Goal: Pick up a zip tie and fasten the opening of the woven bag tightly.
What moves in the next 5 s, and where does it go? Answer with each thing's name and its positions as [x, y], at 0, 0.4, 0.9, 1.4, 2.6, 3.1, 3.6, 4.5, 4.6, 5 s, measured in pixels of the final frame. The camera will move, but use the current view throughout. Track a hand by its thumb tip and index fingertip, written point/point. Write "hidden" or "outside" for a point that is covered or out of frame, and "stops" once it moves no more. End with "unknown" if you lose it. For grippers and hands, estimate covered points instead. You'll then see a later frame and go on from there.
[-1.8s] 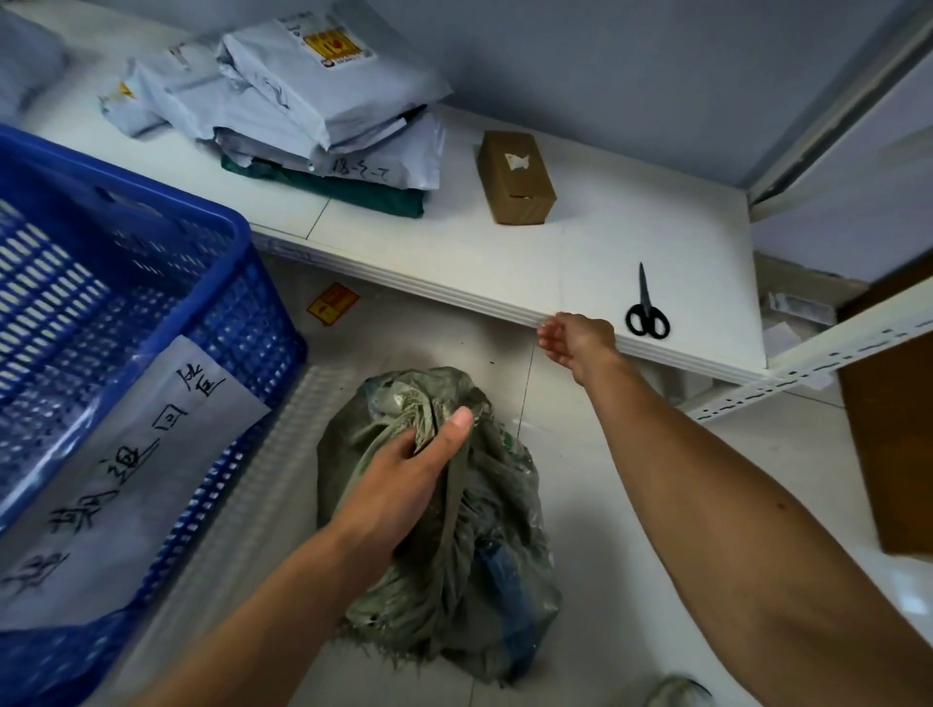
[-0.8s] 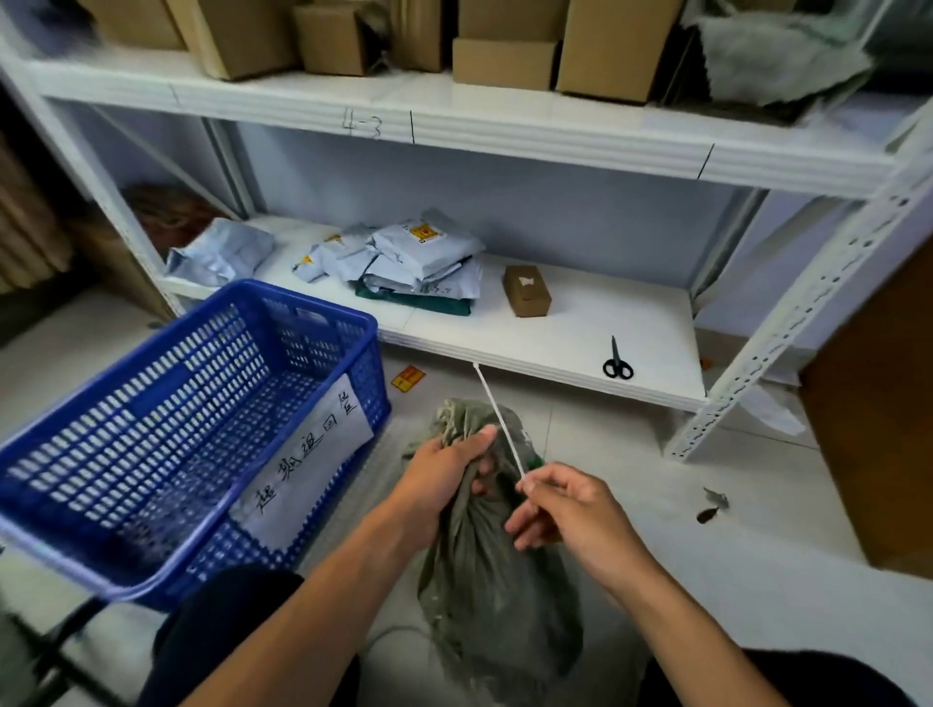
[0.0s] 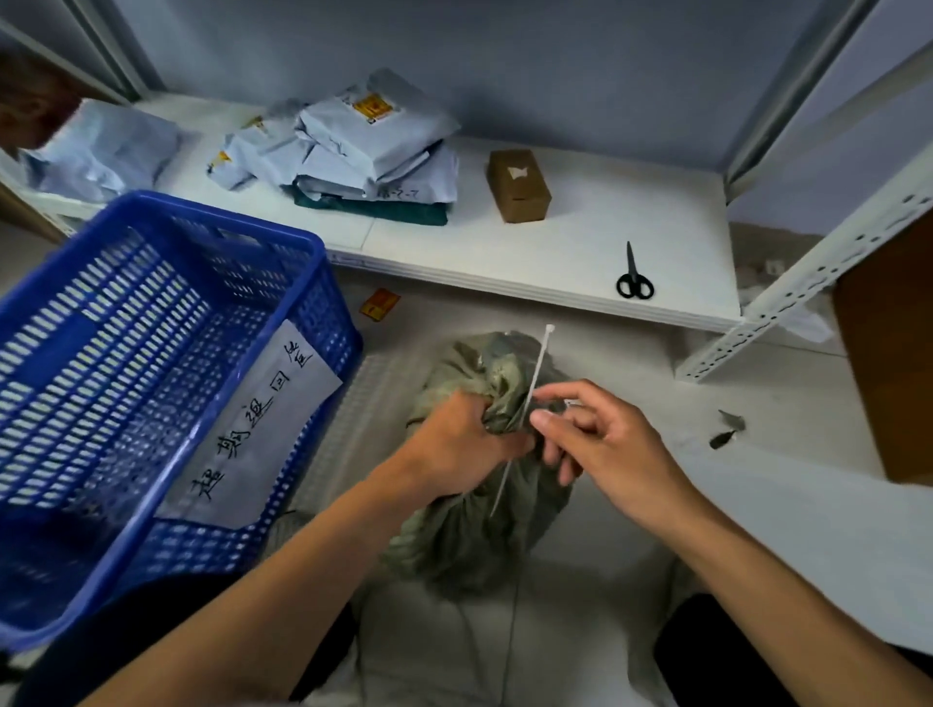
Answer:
green woven bag: [474, 488] [510, 490] [506, 515] [487, 473] [505, 501] [503, 493] [505, 503] [515, 511] stops
white zip tie: [525, 411] [575, 382] [589, 404] [573, 411] [593, 412] [584, 411] [552, 402] [554, 409] [557, 409] [568, 426]
left hand: [537, 434]/[534, 435] [551, 434]/[559, 431] [544, 434]/[549, 440] [561, 445]/[550, 447] [530, 401]/[528, 372] [519, 386]/[503, 327] [538, 402]/[543, 414] [548, 425]/[558, 422] [550, 424]/[560, 418] [560, 433]/[574, 419]
right hand: [536, 410]/[531, 396] [567, 385]/[553, 406] [569, 416]/[556, 408] [559, 406]/[546, 395] [554, 411]/[548, 409] [546, 407]/[545, 408] [548, 418]/[548, 416] [577, 414]/[562, 429] [578, 416]/[562, 428] [571, 433]/[554, 434]

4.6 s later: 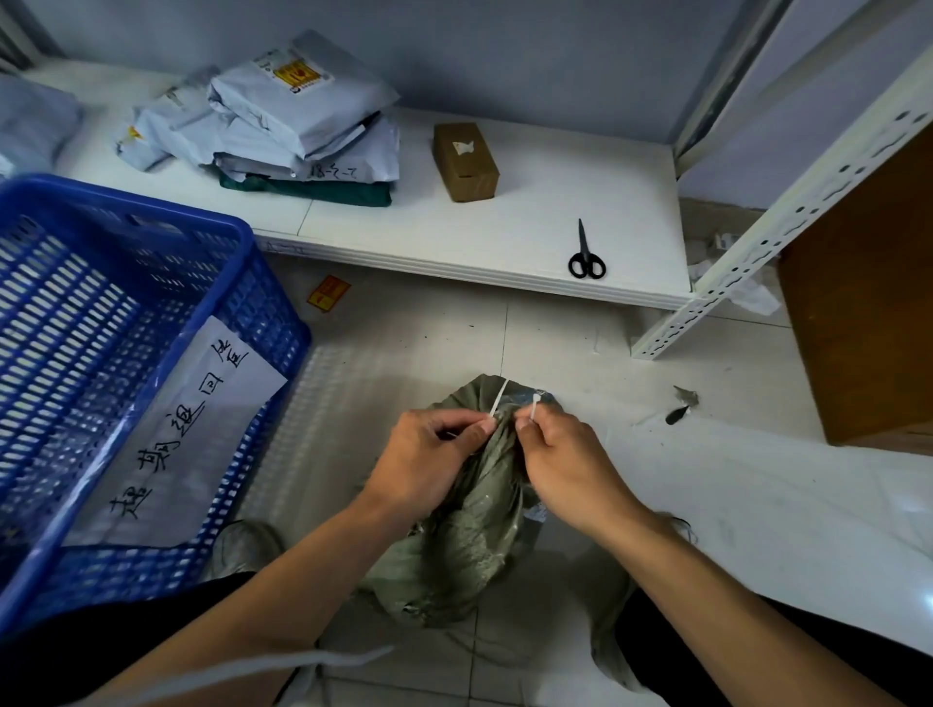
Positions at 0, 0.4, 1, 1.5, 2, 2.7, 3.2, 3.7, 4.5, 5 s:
green woven bag: [464, 518] [462, 520] [463, 512] [462, 511] [460, 514] [470, 529] [471, 525] [466, 525] [471, 546] [478, 536]
white zip tie: [500, 405] [512, 423] [514, 425] [514, 428] [512, 433] [513, 468] [498, 439] [486, 442] [481, 450] [473, 434]
left hand: [491, 422]/[502, 415] [502, 431]/[516, 415] [499, 433]/[506, 431] [500, 434]/[507, 434] [499, 441]/[506, 440] [506, 476]/[511, 477] [498, 442]/[502, 449] [482, 441]/[482, 447] [488, 450]/[475, 475] [480, 441]/[473, 462]
right hand: [522, 412]/[508, 424] [515, 430]/[500, 431] [522, 431]/[506, 442] [519, 434]/[504, 451] [515, 441]/[503, 461] [530, 499]/[511, 501] [501, 439]/[510, 463] [480, 509]/[501, 456] [460, 531]/[492, 463] [483, 497]/[503, 426]

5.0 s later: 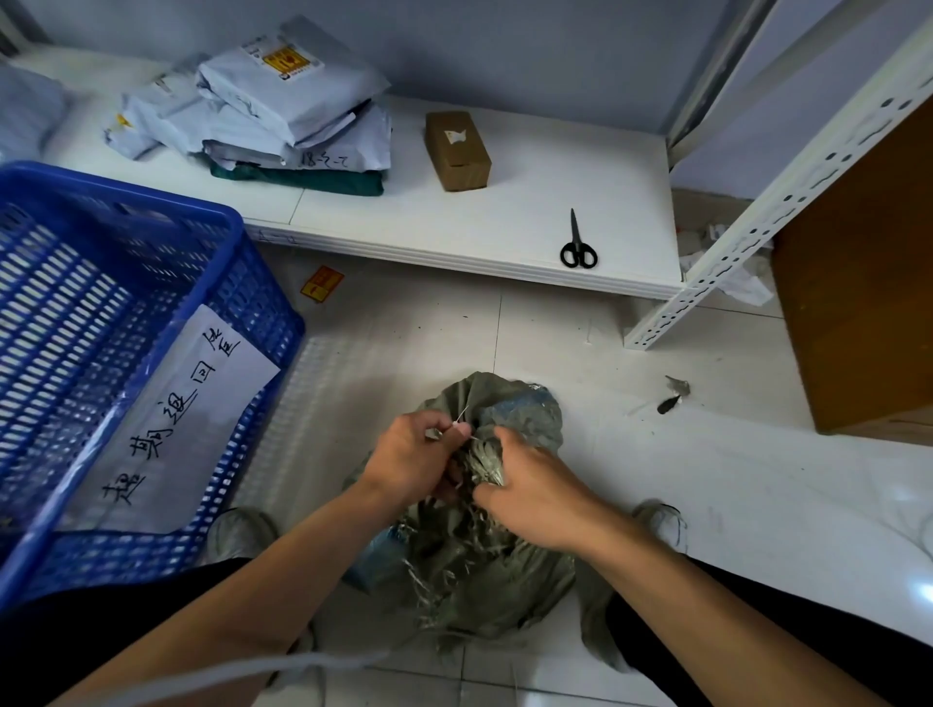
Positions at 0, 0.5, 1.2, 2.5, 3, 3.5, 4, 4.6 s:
white zip tie: [462, 418] [480, 410] [480, 427] [496, 454] [499, 454] [494, 428] [515, 424] [512, 424]
left hand: [469, 425]/[462, 446] [482, 459]/[480, 450] [466, 475]/[465, 473] [495, 451]/[495, 452] [496, 460]/[493, 460] [485, 446]/[488, 448] [495, 449]/[495, 443] [498, 449]/[498, 443]
right hand: [472, 479]/[492, 411] [493, 441]/[508, 405] [479, 457]/[493, 407] [498, 435]/[501, 462] [505, 443]/[513, 468] [504, 405]/[512, 426] [510, 435]/[509, 465] [509, 430]/[504, 463]

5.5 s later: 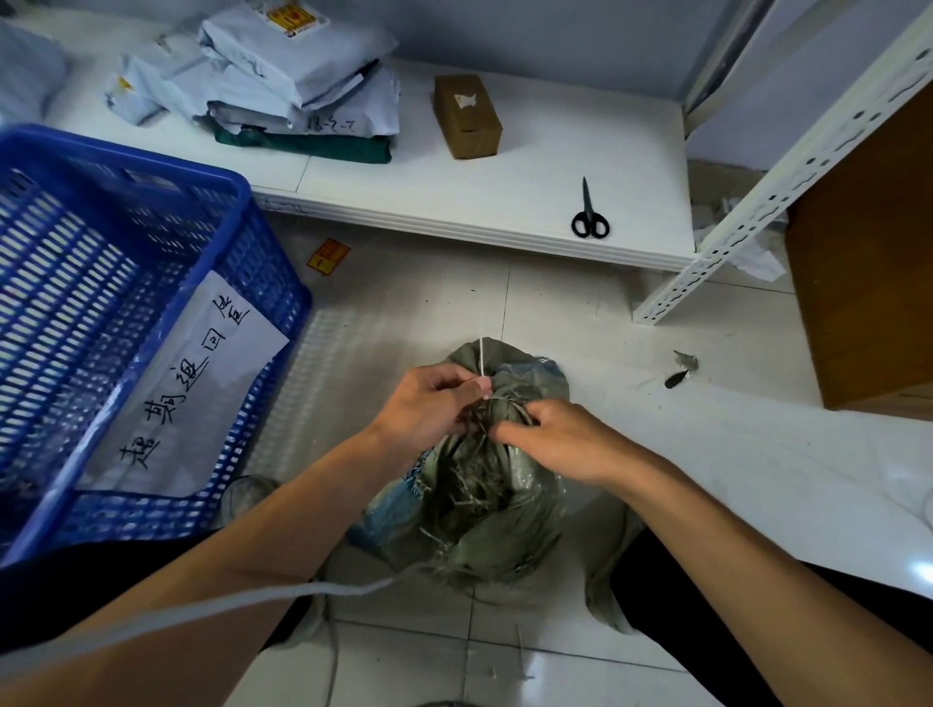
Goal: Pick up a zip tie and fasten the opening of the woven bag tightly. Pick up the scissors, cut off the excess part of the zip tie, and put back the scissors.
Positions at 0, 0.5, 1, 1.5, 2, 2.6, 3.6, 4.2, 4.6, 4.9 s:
green woven bag: [469, 469] [473, 470] [475, 477] [476, 478] [471, 474] [468, 471] [475, 393] [457, 389] [450, 413] [434, 463]
white zip tie: [483, 376] [473, 374] [508, 384] [515, 396] [516, 396] [493, 366] [457, 319] [444, 310] [435, 317] [437, 341]
black-handled scissors: [589, 213] [589, 213] [589, 213] [589, 213] [589, 213] [589, 213] [589, 213] [582, 215] [564, 233] [527, 320]
left hand: [488, 382]/[491, 395] [479, 378]/[486, 395] [511, 399]/[503, 419] [510, 435]/[505, 418] [506, 415]/[510, 416] [488, 381]/[488, 391] [453, 306]/[461, 328] [444, 297]/[452, 319] [429, 308]/[440, 321] [430, 348]/[441, 356]
right hand: [486, 426]/[513, 448] [523, 418]/[512, 433] [505, 379]/[504, 396] [517, 383]/[514, 404] [524, 376]/[516, 392] [504, 367]/[493, 377] [569, 252]/[573, 249] [569, 261]/[581, 233] [556, 269]/[563, 259] [525, 362]/[527, 339]

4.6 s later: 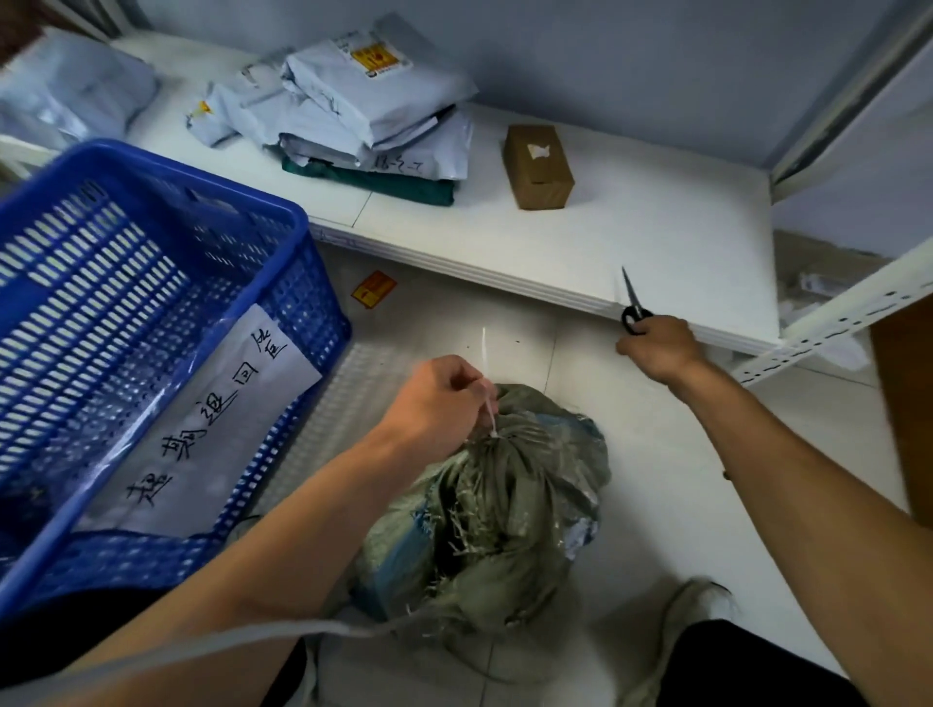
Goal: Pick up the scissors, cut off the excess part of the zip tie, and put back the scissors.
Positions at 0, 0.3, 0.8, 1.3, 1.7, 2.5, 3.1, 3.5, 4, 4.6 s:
green woven bag: [493, 510] [485, 523] [473, 651] outside [455, 685] [442, 660] [444, 645] [438, 647] [444, 650] [446, 656]
white zip tie: [488, 394] [494, 421] [543, 597] outside outside [473, 655] [451, 604] [455, 616] [472, 643] [485, 657]
black-handled scissors: [634, 306] [604, 427] outside outside outside outside outside outside outside outside
left hand: [483, 382]/[493, 399] [481, 435]/[495, 450] outside outside outside [472, 645]/[477, 688] [448, 615]/[457, 642] [454, 619]/[462, 656] [480, 648]/[483, 679] [504, 675]/[505, 706]
right hand: [621, 344]/[628, 332] [596, 474]/[597, 440] outside outside outside outside outside outside outside outside

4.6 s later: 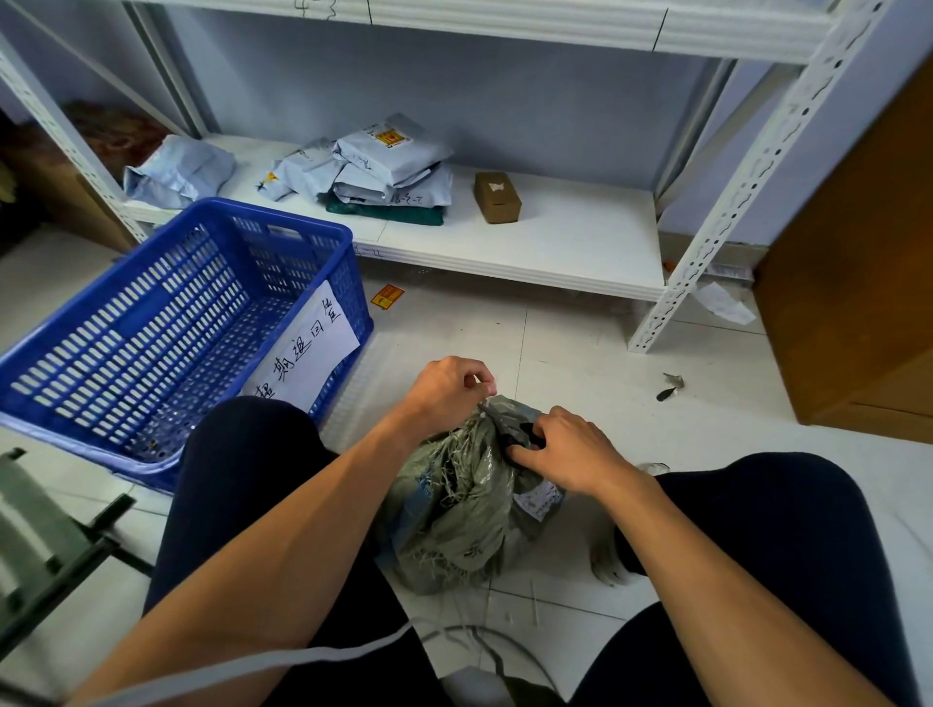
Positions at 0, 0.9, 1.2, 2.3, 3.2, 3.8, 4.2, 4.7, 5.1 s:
white zip tie: [485, 396] [502, 409] [496, 408] [493, 464] [493, 464] [493, 464] hidden hidden hidden
black-handled scissors: [519, 433] [518, 439] [517, 436] [522, 405] [538, 367] [521, 323] [521, 293] [530, 261] [566, 262]
white zip tie tail piece: hidden hidden hidden [463, 340] [487, 309] [501, 290] [502, 256] hidden hidden
left hand: [494, 384]/[495, 393] [508, 398]/[509, 405] [503, 395]/[503, 402] [464, 355]/[465, 364] [485, 343]/[488, 355] [513, 322]/[515, 328] [514, 291]/[516, 288] [490, 269]/[497, 272] [475, 262]/[489, 268]
right hand: [504, 448]/[535, 446] [498, 461]/[534, 434] [500, 453]/[531, 432] [520, 424]/[545, 450] [527, 375]/[533, 407] [533, 333]/[532, 330] [523, 294]/[519, 306] [539, 274]/[532, 274] [571, 272]/[568, 270]

